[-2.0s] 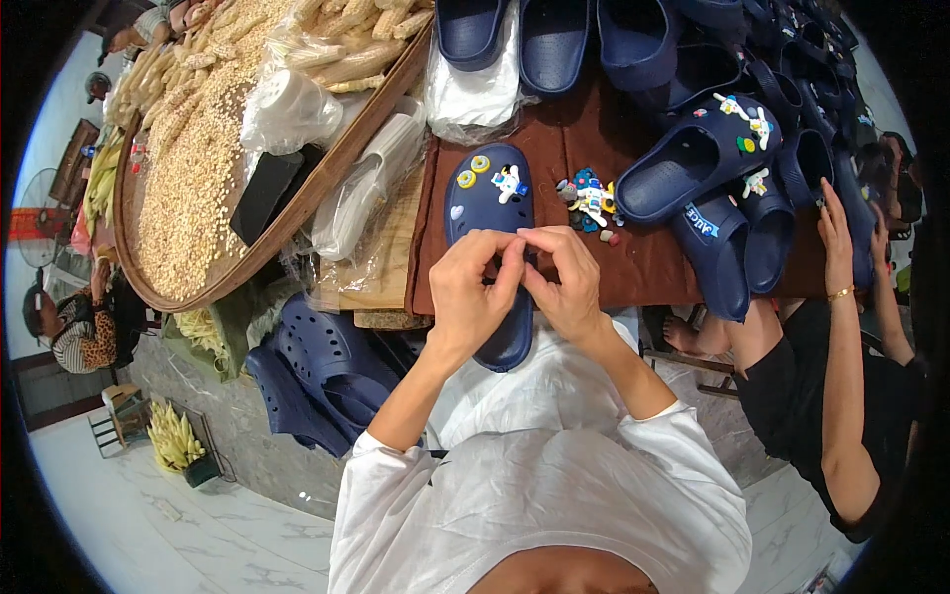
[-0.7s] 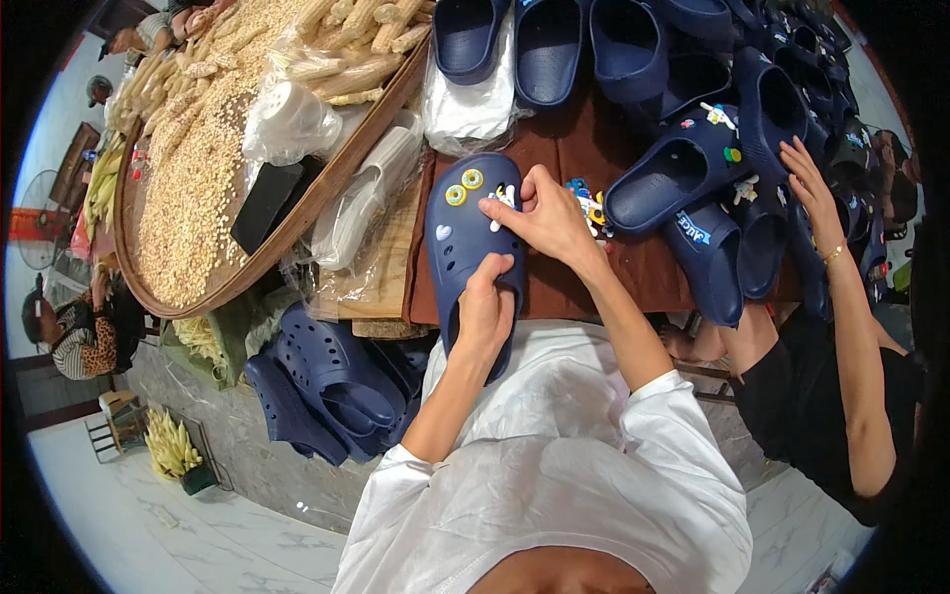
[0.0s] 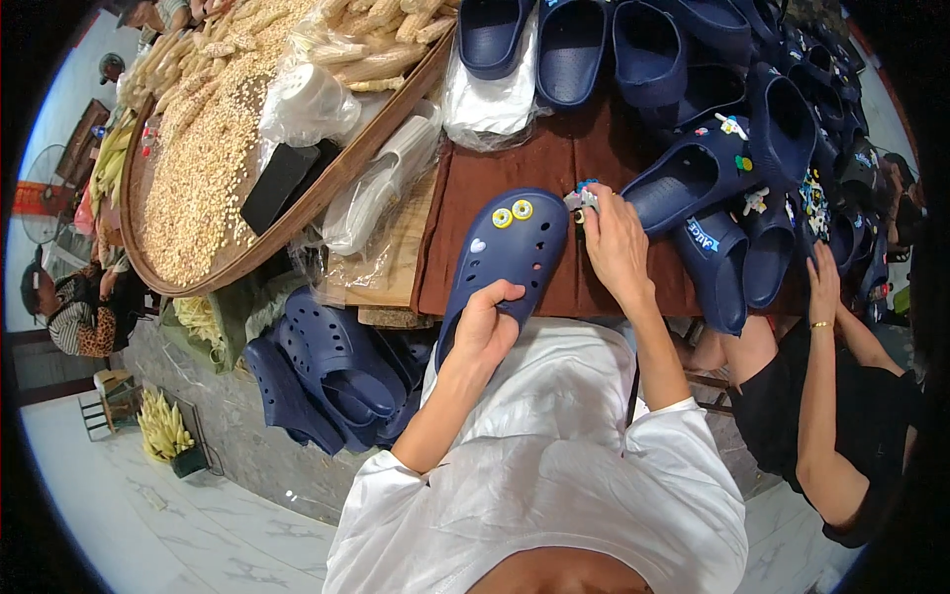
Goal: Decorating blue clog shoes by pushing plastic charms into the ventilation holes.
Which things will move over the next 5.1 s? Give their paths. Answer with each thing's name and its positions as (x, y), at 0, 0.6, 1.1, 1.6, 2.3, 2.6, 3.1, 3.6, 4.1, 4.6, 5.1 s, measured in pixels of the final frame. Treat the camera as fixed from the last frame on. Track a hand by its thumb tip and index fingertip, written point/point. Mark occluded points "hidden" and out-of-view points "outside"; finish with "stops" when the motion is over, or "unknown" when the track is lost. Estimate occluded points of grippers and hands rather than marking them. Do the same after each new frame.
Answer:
navy blue clog: (500, 275) (494, 282) (501, 281) (492, 285) (505, 282) (491, 290) (487, 297) (440, 305) (276, 392) (282, 378) (292, 382)
yellow ring charm: (522, 209) (529, 217) (562, 226) (594, 234) hidden hidden hidden hidden hidden hidden hidden
left hand: (517, 291)/(518, 258) (520, 290)/(517, 262) (511, 278)/(511, 259) (505, 279)/(509, 250) (470, 265)/(489, 252) (474, 271)/(493, 255) (488, 274)/(505, 251) (411, 325)/(433, 296) (271, 413)/(273, 395) (276, 391)/(282, 375) (309, 393)/(292, 394)
right hand: (589, 210)/(594, 191) (527, 227)/(533, 213) (584, 210)/(589, 189) (504, 232)/(510, 214) (589, 210)/(592, 196) (488, 257)/(498, 234) (491, 230)/(495, 219) (588, 218)/(589, 203) (580, 229)/(580, 210) (573, 241)/(574, 227) (635, 237)/(674, 221)

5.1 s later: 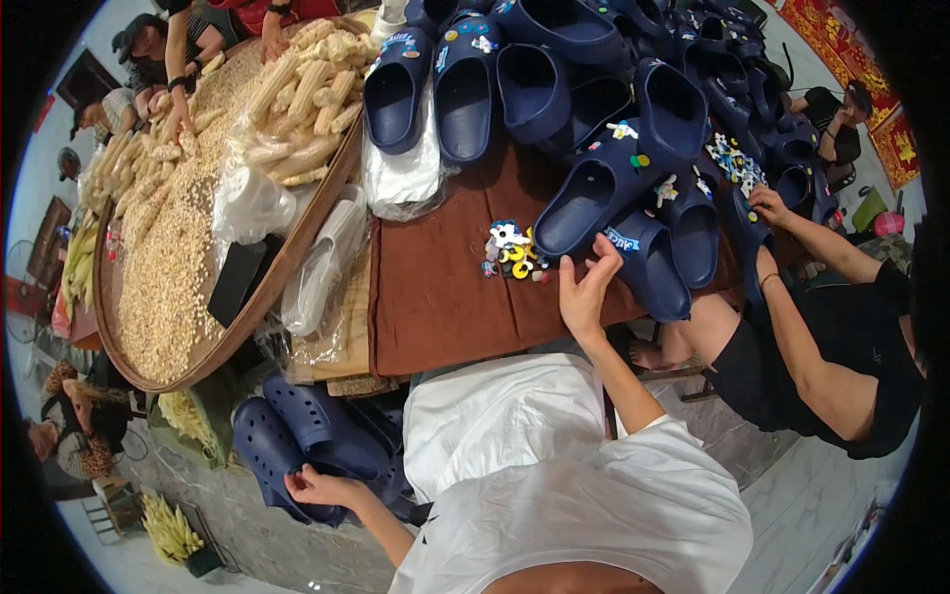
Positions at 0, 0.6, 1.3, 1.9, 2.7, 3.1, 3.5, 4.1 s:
navy blue clog: (598, 189) (594, 197) (453, 313) stops
green and yellow charm: (640, 160) (640, 160) (640, 160) (473, 263) hidden hidden (473, 268) (470, 266)
small pink charm: (594, 146) (594, 146) (594, 146) (423, 290) (411, 295) hidden hidden hidden
left hand: (300, 468)/(284, 472) (415, 308)/(420, 296) (420, 304)/(412, 283) (432, 288)/(410, 293) (404, 282)/(410, 305) (433, 279)/(423, 294) (433, 288)/(439, 287) (455, 278)/(460, 271)
right hand: (562, 262)/(594, 237) (572, 245)/(607, 223) (483, 385)/(492, 332) (469, 267)/(492, 262) (473, 263)/(484, 262) (452, 288)/(458, 264) (502, 260)/(507, 251) (455, 269)/(486, 263)

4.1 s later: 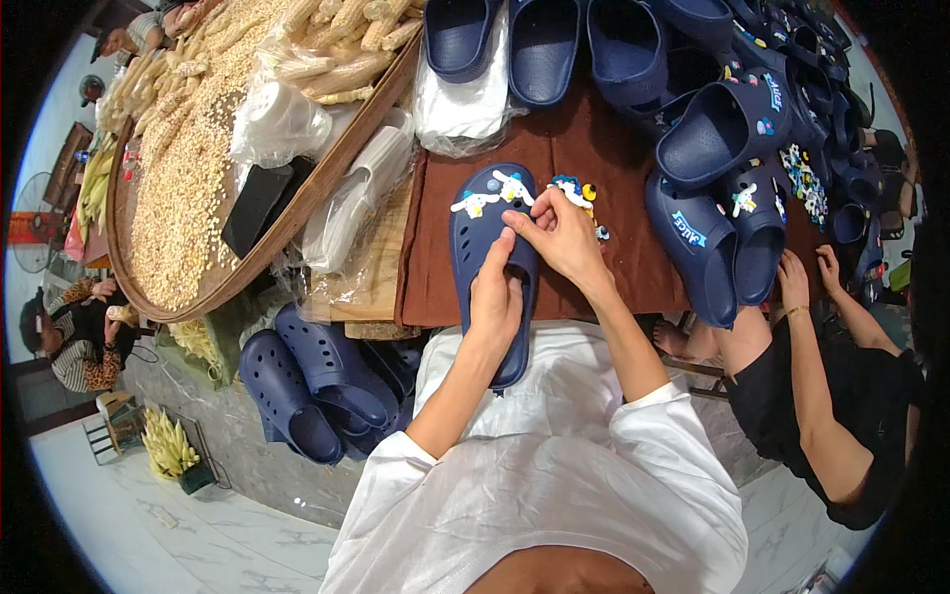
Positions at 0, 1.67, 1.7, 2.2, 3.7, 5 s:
green and yellow charm: (522, 220) hidden hidden (576, 207) hidden hidden
white long-eared puppy charm: (512, 187) (518, 209) (518, 208) (526, 227) hidden hidden
white puppy charm with blue cap: (473, 203) (473, 203) (473, 203) (473, 203) (478, 226) (553, 205)
left hand: (504, 231)/(509, 222) (507, 270)/(508, 248) (508, 270)/(509, 247) (506, 275)/(508, 250) (505, 291)/(510, 249) (489, 277)/(496, 263)
right hand: (505, 220)/(539, 218) (509, 224)/(524, 195) (506, 223)/(523, 195) (505, 226)/(520, 214) (506, 225)/(507, 197) (541, 204)/(545, 189)

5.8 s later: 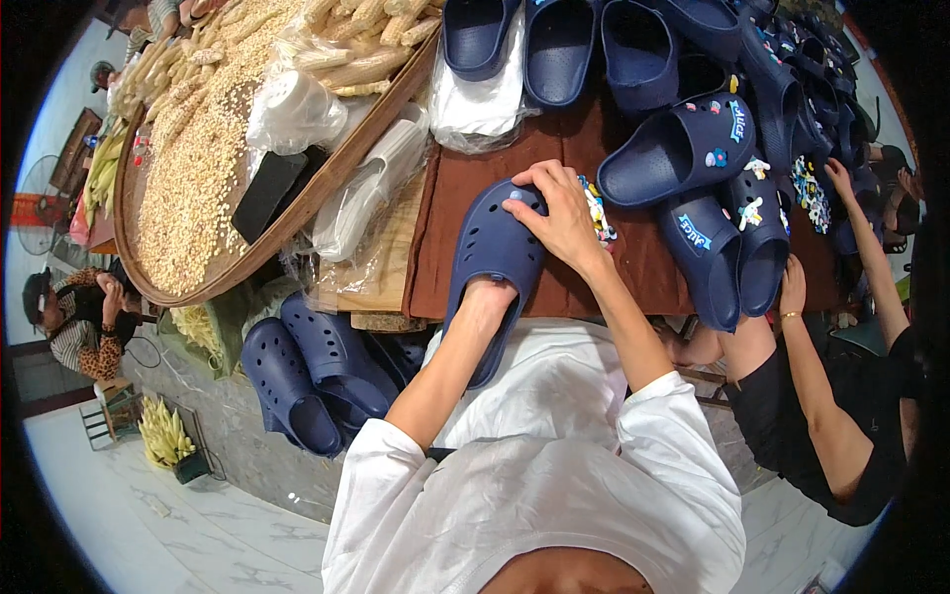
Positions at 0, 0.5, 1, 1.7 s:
left hand: (490, 214)/(509, 199) (493, 219)/(511, 201) (498, 218)/(512, 198) (536, 268)/(537, 239)
right hand: (512, 205)/(523, 182) (513, 199)/(526, 185) (509, 194)/(521, 185) (585, 186)/(587, 180)

